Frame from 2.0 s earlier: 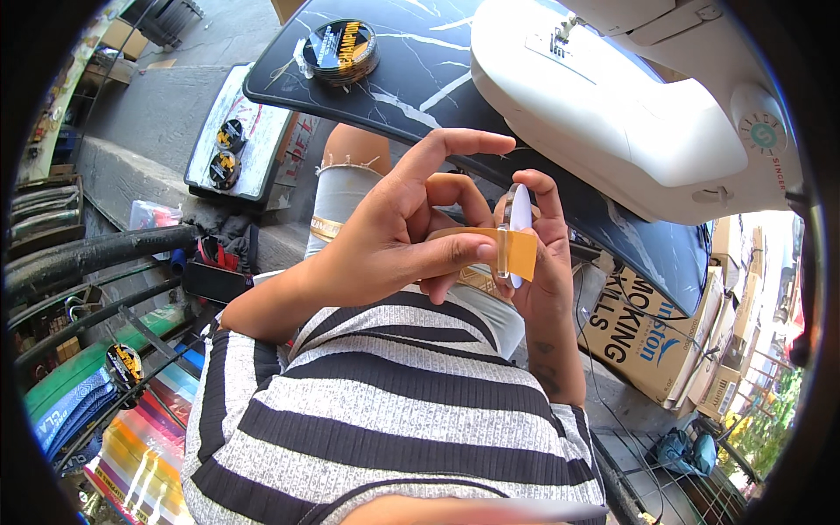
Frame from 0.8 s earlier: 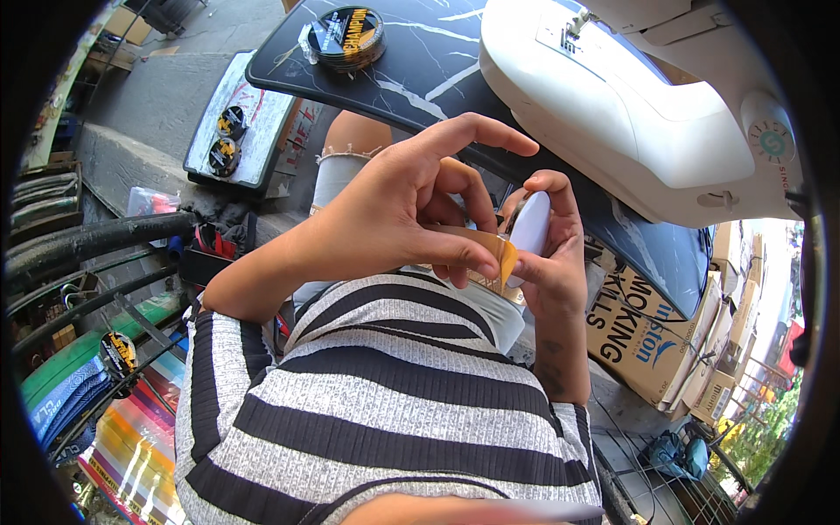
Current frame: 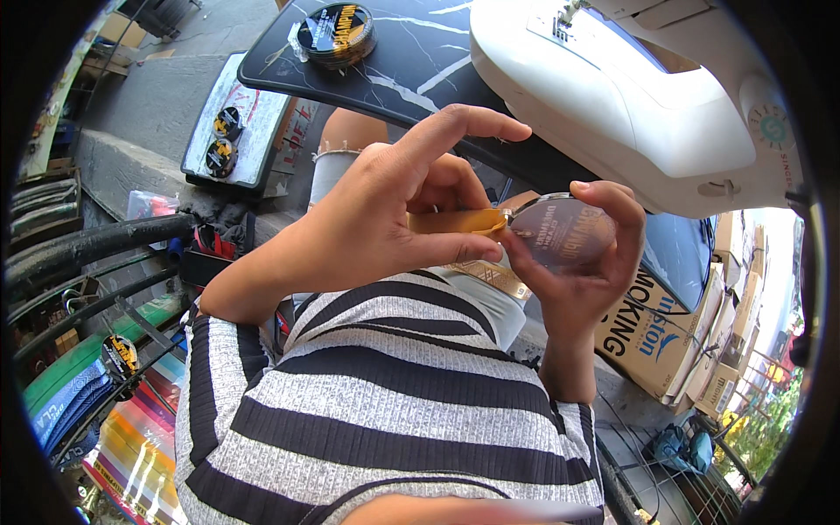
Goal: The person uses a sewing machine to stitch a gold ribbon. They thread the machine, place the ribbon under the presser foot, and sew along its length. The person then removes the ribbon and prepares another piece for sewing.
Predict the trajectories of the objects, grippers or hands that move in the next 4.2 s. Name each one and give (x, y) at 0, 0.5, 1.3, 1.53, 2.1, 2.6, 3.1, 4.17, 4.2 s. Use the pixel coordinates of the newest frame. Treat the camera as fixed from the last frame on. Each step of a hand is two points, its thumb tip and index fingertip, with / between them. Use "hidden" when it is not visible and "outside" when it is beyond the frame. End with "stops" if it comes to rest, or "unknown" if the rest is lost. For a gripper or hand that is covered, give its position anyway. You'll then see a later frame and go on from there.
round medal with white back: (562, 236) (553, 230) (537, 273) (540, 277) (558, 272) (564, 266) (572, 268) (590, 245) (590, 243)
gold printed ribbon: (462, 222) (489, 223) (491, 244) (502, 251) (470, 217) (479, 215) (474, 214) (477, 206) (478, 204)
left hand: (487, 262)/(512, 126) (493, 239)/(534, 124) (504, 230)/(493, 230) (501, 242)/(486, 237) (514, 269)/(496, 229) (506, 252)/(500, 227) (507, 249)/(498, 232) (521, 240)/(509, 231) (522, 237)/(510, 228)
right hand: (506, 236)/(579, 189) (527, 244)/(552, 187) (529, 256)/(518, 243) (528, 264)/(523, 251) (528, 258)/(531, 240) (517, 283)/(528, 237) (534, 275)/(531, 248) (543, 256)/(545, 243) (542, 256)/(545, 238)

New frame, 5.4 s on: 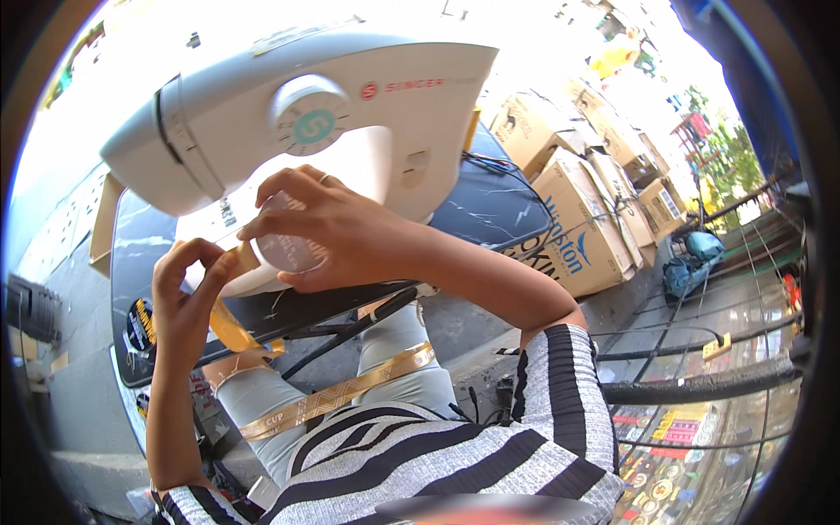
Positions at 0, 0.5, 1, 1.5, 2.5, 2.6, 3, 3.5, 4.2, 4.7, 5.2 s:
round medal with white back: (289, 236) (267, 217) (265, 219) (270, 217) (268, 211) stops
gold printed ribbon: (228, 322) (232, 310) (227, 318) (195, 314) (205, 339) (205, 339) (205, 336) (208, 336) (208, 340) (207, 337) (214, 341)
left hand: (230, 262)/(223, 267) (234, 237)/(227, 235) (241, 235)/(218, 234) (183, 239)/(161, 254) (223, 241)/(233, 227) (223, 240)/(233, 225) (224, 235)/(233, 223) (228, 232)/(235, 223) (229, 233)/(234, 221) (229, 232)/(232, 221) (224, 237)/(221, 226)
right hand: (287, 288)/(247, 236) (284, 246)/(248, 225) (278, 241)/(246, 226) (282, 233)/(246, 222) (279, 234)/(244, 214) (282, 235)/(249, 211) (286, 228)/(254, 204) (282, 150)/(289, 138) (271, 147)/(269, 131) (263, 162)/(263, 150) (236, 154)/(232, 145)

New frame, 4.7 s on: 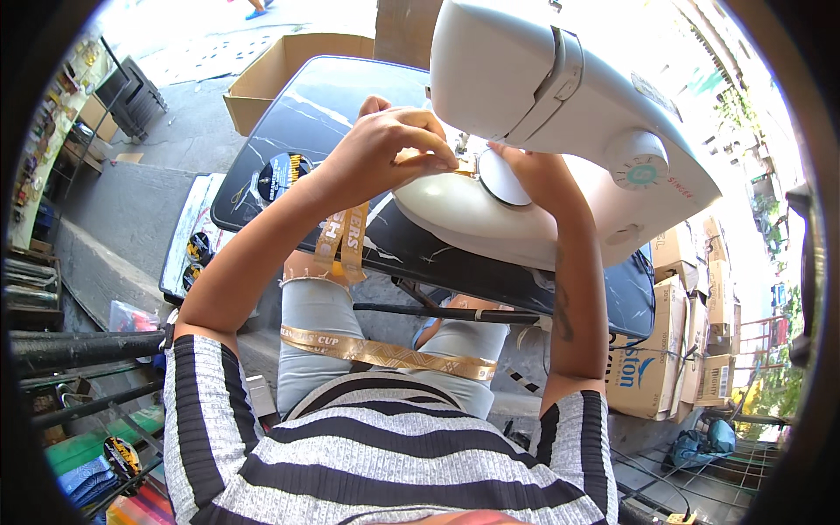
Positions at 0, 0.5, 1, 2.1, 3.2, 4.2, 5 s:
gold printed ribbon: (345, 234) (348, 242) (442, 166) (348, 198) (348, 203) (345, 207) (384, 209)
left hand: (442, 169)/(451, 162) (439, 169)/(441, 159) (433, 216)/(438, 205) (414, 286)/(417, 283) (495, 257)/(477, 171) (496, 249)/(478, 165) (476, 245)/(468, 163)
right hand: (495, 136)/(496, 126) (475, 112)/(471, 101) (486, 126)/(480, 118) (491, 127)/(488, 125) (478, 122)/(474, 111) (484, 116)/(475, 103) (690, 257)/(703, 242)

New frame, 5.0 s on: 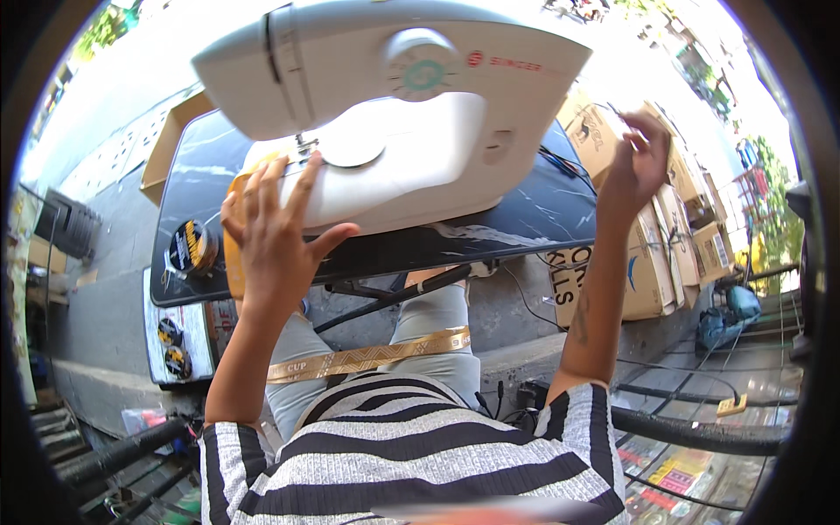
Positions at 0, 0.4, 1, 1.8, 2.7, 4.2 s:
gold printed ribbon: (235, 243) (219, 251) (240, 225) stops
yellow thread spool: hidden hidden (596, 42) outside outside outside
left hand: (359, 229)/(317, 160) (355, 233)/(321, 165) (328, 248)/(293, 189) (271, 191)/(242, 156) outside outside
right hand: (604, 137)/(610, 115) (545, 106)/(566, 88) (593, 58)/(595, 30) unknown

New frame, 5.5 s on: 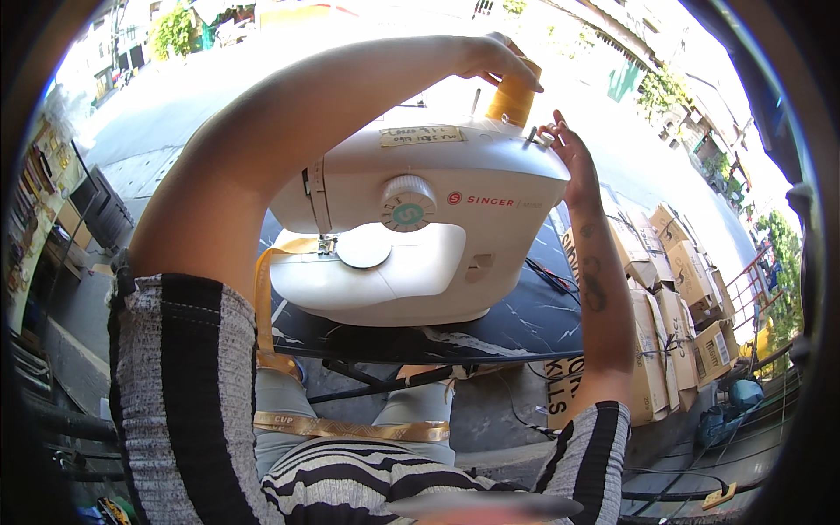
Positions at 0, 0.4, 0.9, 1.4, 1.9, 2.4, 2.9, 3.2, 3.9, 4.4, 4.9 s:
left hand: (541, 94)/(525, 65) (536, 89)/(528, 66) (542, 92)/(525, 65) (537, 91)/(515, 63) (539, 92)/(509, 64) (532, 91)/(513, 63) (525, 59)/(493, 94) (529, 80)/(490, 110) (508, 119)/(494, 116) (506, 115)/(485, 114) (401, 61)/(404, 45)
right hand: (561, 125)/(549, 114) (538, 115)/(532, 104) (543, 115)/(536, 104) (622, 104)/(614, 80) unknown

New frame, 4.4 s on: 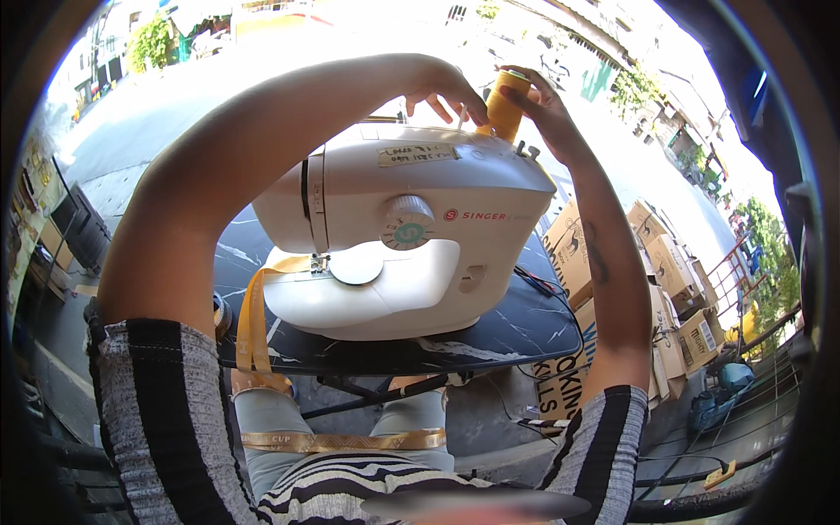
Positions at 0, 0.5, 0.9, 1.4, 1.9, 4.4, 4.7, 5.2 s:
left hand: (492, 127)/(470, 125) (393, 77)/(394, 59) (330, 197)/(273, 133) (343, 215)/(258, 135) (340, 210)/(259, 132) (343, 196)/(260, 130) (302, 272)/(223, 197) (311, 426)/(317, 423)
right hand: (508, 93)/(505, 72) (556, 105)/(565, 83) (449, 229)/(450, 195) (554, 519)/(618, 476) unknown

